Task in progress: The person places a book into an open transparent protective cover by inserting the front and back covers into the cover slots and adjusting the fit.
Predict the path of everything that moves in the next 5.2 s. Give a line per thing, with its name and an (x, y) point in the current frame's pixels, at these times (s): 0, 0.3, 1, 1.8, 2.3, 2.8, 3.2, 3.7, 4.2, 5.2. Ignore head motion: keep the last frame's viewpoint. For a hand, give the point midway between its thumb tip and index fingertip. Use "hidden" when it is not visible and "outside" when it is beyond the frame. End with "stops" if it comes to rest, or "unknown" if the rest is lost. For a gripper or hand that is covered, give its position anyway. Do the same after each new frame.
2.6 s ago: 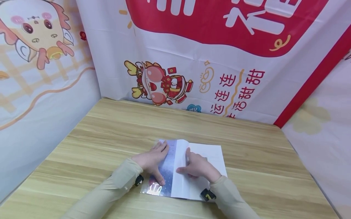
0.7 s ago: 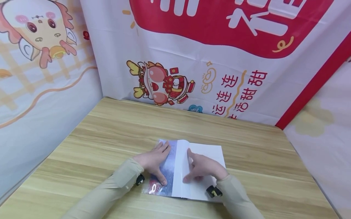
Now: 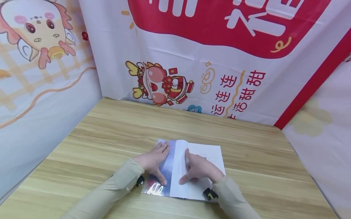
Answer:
right hand: (181, 163) (180, 163) (182, 162) (181, 162) (181, 163) (181, 163) (180, 162) (181, 163) (179, 165) (196, 160)

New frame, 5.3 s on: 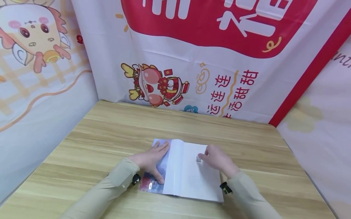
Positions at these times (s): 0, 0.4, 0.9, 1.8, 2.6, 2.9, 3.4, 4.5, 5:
transparent plastic book cover: (152, 173) (153, 173) (153, 173) (153, 173) (152, 173) (152, 173) (152, 173) (154, 173) (156, 150)
right hand: (198, 157) (209, 157) (209, 157) (211, 159) (210, 155) (210, 153) (208, 149) (202, 144) (200, 144)

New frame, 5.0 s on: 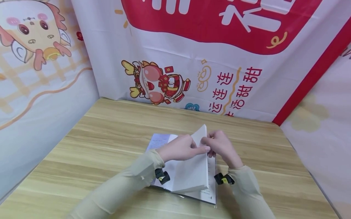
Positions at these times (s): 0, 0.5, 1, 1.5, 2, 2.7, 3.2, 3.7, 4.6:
transparent plastic book cover: (155, 149) (154, 149) (153, 151) (154, 150) (155, 149) (150, 168) (148, 172) (148, 173) (151, 175)
left hand: (198, 153) (202, 155) (206, 155) (207, 155) (198, 148) (172, 145) (164, 146) (163, 147) (169, 142)
right hand: (200, 144) (201, 143) (203, 142) (202, 142) (200, 138) (209, 145) (200, 146) (185, 150) (170, 160)

